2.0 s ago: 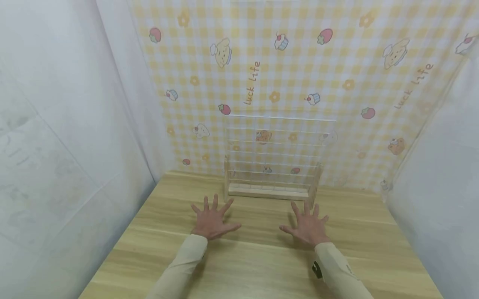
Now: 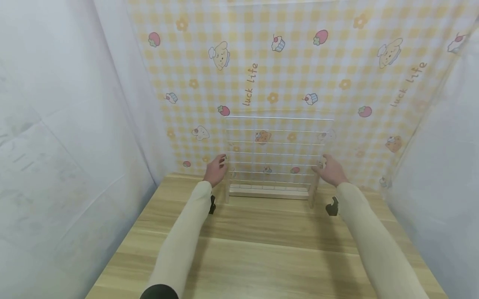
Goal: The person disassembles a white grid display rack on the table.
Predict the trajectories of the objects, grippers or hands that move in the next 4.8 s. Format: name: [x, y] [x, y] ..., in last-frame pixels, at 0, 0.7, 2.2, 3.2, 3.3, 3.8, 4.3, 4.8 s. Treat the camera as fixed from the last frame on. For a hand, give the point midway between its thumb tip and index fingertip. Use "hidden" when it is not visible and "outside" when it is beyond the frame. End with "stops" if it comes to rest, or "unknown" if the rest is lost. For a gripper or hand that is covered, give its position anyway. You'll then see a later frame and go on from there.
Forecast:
white wire grid panel: [274, 156] [274, 157] [260, 166] [259, 167] [259, 167] [260, 167] [260, 161] [259, 151]
wooden base stand: [269, 192] [269, 192] [257, 201] stops
left hand: [223, 159] [224, 160] [211, 184] stops
right hand: [317, 162] [315, 166] [296, 166] [268, 156] [267, 156] [264, 154] [265, 148] [266, 136]

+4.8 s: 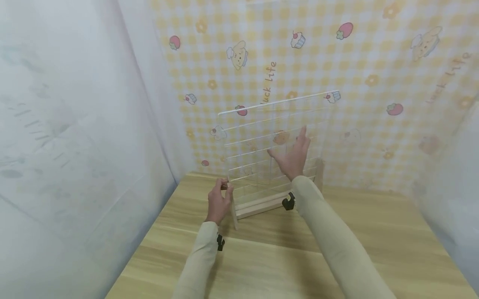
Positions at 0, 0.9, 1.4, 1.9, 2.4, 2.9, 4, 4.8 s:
white wire grid panel: [277, 151] [281, 126] [300, 131] [320, 151] [321, 183] [329, 203] [347, 227] [348, 233]
right hand: [284, 137] [293, 111] [311, 113] [328, 136] [326, 167] [325, 185] [339, 207] [338, 217]

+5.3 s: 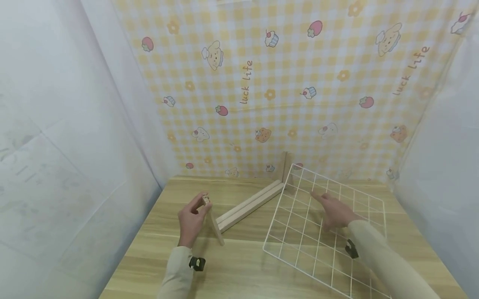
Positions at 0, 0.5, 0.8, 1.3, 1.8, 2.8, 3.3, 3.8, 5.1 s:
white wire grid panel: [326, 227] [323, 231] [319, 230] [315, 231] [312, 230] [310, 228] [311, 222] stops
wooden base stand: [252, 206] [250, 208] [246, 209] [244, 209] [243, 210] [249, 208] stops
left hand: [206, 199] [204, 207] [203, 212] [204, 218] [207, 220] [232, 227] [244, 228] [246, 228] [248, 227]
right hand: [317, 212] [312, 215] [308, 215] [304, 215] [301, 216] [298, 215] [301, 212] stops

